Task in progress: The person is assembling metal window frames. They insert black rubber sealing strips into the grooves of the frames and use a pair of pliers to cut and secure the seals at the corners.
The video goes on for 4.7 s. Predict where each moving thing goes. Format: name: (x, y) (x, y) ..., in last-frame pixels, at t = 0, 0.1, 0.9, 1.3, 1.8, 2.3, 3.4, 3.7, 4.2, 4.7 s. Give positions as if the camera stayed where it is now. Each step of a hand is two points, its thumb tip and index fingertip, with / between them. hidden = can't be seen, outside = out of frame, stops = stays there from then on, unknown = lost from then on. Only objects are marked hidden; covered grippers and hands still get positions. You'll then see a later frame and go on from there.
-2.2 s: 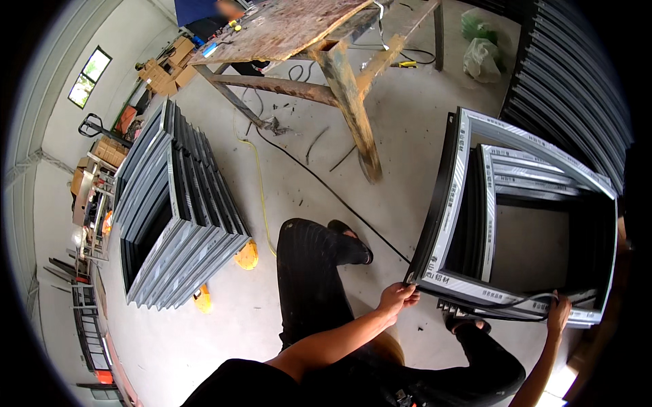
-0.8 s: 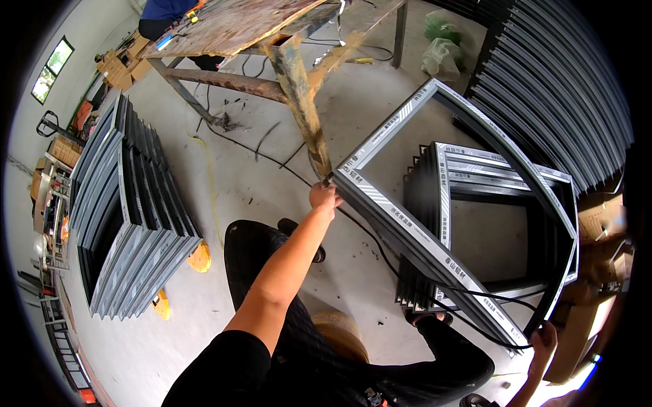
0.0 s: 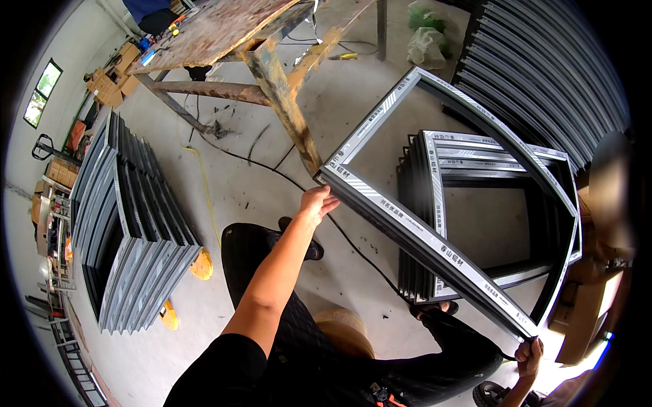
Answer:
grey metal window frame: (453, 201) (455, 202) (465, 201) (468, 204) (470, 206) (478, 211) (481, 209) (474, 201) (471, 210) (481, 226)
black rubber sealing strip: (392, 285) (394, 284) (412, 291) (411, 292) (413, 293) (431, 310) (444, 303) (438, 307) (421, 304) (413, 313)
left hand: (330, 185)/(330, 189) (331, 186)/(331, 190) (364, 215)/(362, 219) (380, 228)/(376, 231) (323, 180)/(327, 187) (393, 236)/(391, 239) (378, 224)/(379, 234) (380, 179)/(382, 189) (395, 199)/(395, 205) (414, 192)/(413, 201)
right hand: (538, 338)/(532, 345) (535, 337)/(530, 345) (521, 324)/(512, 337) (520, 323)/(509, 335) (512, 328)/(507, 337) (505, 332)/(508, 336) (513, 325)/(523, 310) (493, 319)/(504, 306) (458, 321)/(470, 312) (445, 324)/(455, 317)

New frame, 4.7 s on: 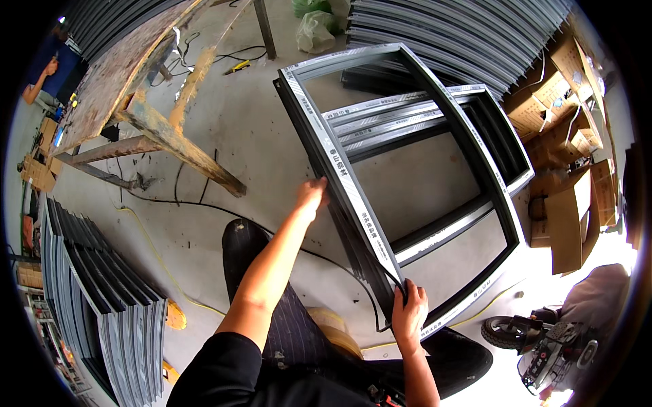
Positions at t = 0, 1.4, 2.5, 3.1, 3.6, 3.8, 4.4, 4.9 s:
grey metal window frame: (402, 185) (404, 192) (406, 193) (409, 197) (412, 200) (409, 198) (405, 193) (413, 196)
black rubber sealing strip: (367, 292) (371, 322) (368, 322) (371, 323) (374, 326) (371, 323) (365, 313) (371, 313)
left hand: (325, 177)/(328, 186) (323, 179)/(324, 186) (340, 214)/(341, 219) (354, 242)/(356, 246) (365, 264)/(367, 270) (368, 270)/(367, 276) (320, 176)/(321, 184) (357, 251)/(358, 255)
right hand: (402, 292)/(410, 282) (419, 363)/(421, 361) (409, 365)/(412, 362) (406, 360)/(408, 358) (407, 358)/(408, 357) stops

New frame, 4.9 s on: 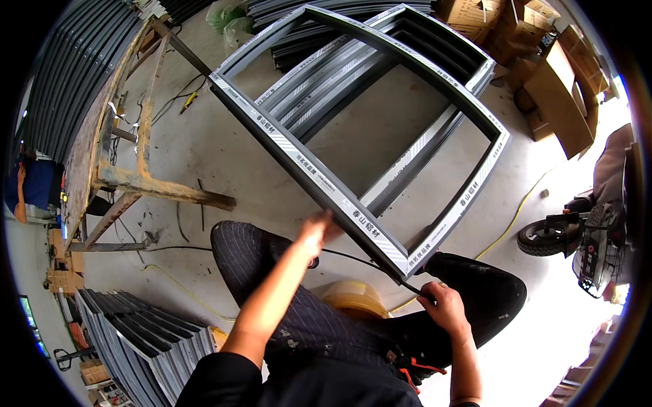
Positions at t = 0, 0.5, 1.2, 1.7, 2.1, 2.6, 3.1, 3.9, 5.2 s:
grey metal window frame: (362, 134) (361, 137) (366, 136) (363, 135) (365, 129) (385, 142) (391, 115) (374, 126) (374, 126)
black rubber sealing strip: (372, 265) (379, 277) (397, 281) (381, 279) (370, 264) (370, 264) (333, 283) (333, 267) (314, 251)
orange-handled cutting pliers: (411, 367) (411, 367) (411, 367) (411, 367) (411, 367) (411, 367) (411, 367) (400, 344) (335, 264)
left hand: (330, 209)/(337, 213) (353, 228)/(358, 231) (383, 259)/(384, 262) (302, 191)/(306, 194) (336, 189)/(313, 183) (325, 183)/(312, 175) (292, 222)/(301, 225) (311, 253)/(319, 255) (314, 257)/(314, 256)
right hand: (421, 300)/(426, 293) (416, 297)/(421, 294) (414, 295)/(421, 293) (419, 294)/(422, 293) (423, 211)/(438, 218) (397, 242)/(408, 252) (366, 209)/(377, 216) (398, 348)/(407, 340) (348, 275)/(339, 256)

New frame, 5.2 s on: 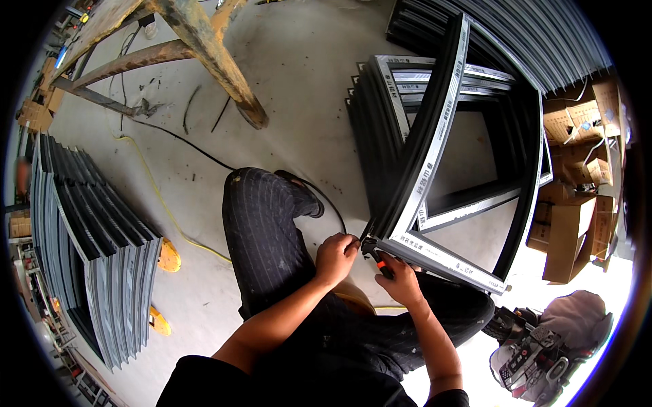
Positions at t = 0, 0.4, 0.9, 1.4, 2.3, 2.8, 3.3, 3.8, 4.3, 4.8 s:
black rubber sealing strip: (342, 229) (342, 229) (342, 227) (342, 225) (342, 241) (344, 245) (359, 232) (353, 239) stops
orange-handled cutting pliers: (379, 263) (379, 263) (378, 262) (376, 259) (391, 364) stops
left hand: (357, 243)/(355, 241) (356, 243)/(354, 242) (355, 243)/(354, 241) (354, 241)/(353, 239) (351, 236)/(350, 238) (354, 233)/(353, 232) (362, 222)/(355, 223) (368, 210)/(364, 212) (367, 225)/(363, 227) (355, 230)/(357, 232)
right hand: (381, 277)/(382, 255) (380, 276)/(380, 254) (381, 274)/(379, 255) (384, 271)/(382, 261) (389, 372)/(402, 358) (400, 344)/(408, 335) (363, 256)/(368, 255) (352, 254)/(345, 257) (351, 254)/(345, 256) (363, 256)/(368, 251)

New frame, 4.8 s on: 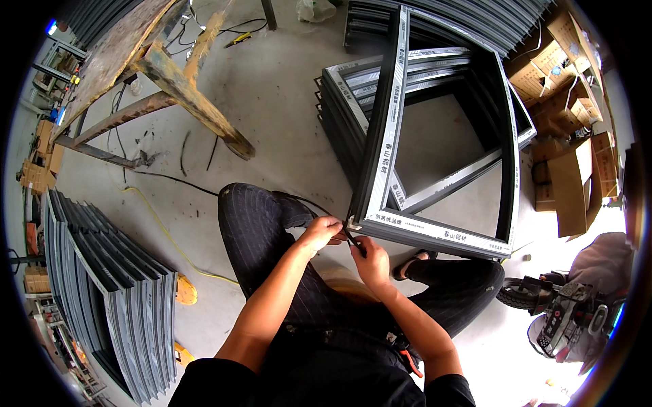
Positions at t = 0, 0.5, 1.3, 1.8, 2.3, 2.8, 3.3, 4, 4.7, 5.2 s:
black rubber sealing strip: (348, 235) (354, 231) (360, 234) (392, 254) (420, 255) (405, 260) (401, 257) (401, 254) (446, 297) (428, 283)
left hand: (343, 225)/(346, 228) (348, 232)/(349, 230) (355, 230)/(354, 233) (355, 233)/(351, 235) (361, 231)/(358, 231) (345, 225)/(344, 226) (341, 223)/(341, 224) (343, 225)/(341, 226) (444, 303)/(445, 295) (418, 288)/(415, 284)
right hand: (354, 248)/(358, 242) (367, 239)/(366, 232) (369, 245)/(372, 237) (437, 289)/(441, 283) (501, 267)/(504, 260) (469, 270)/(470, 267) (463, 258)/(464, 254) (462, 261)/(463, 256) (449, 307)/(451, 300) (435, 316)/(446, 301)

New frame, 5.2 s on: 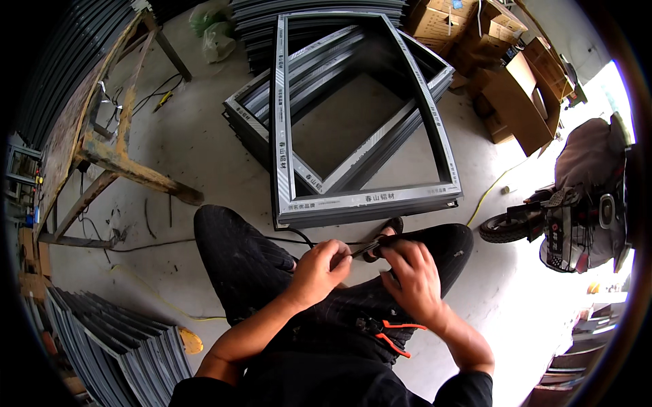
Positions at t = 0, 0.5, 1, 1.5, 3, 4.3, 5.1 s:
black rubber sealing strip: (359, 251) (354, 251) (356, 253) (350, 249) (339, 251) (377, 258) (369, 259)
orange-handled cutting pliers: (385, 331) (380, 331) (381, 321) (361, 289) (354, 273) (392, 280) (383, 275)
left hand: (350, 259)/(345, 256) (344, 259)/(341, 260) (346, 261)/(345, 261) (340, 259)/(338, 257) (335, 255)/(331, 252) (374, 260)/(373, 257) (367, 260)/(364, 258)
right hand: (385, 282)/(387, 262) (382, 338)/(387, 322) (379, 315)/(360, 305) (345, 295)/(348, 282) (346, 275)/(353, 264) (377, 285)/(387, 283) (370, 280)/(381, 280)

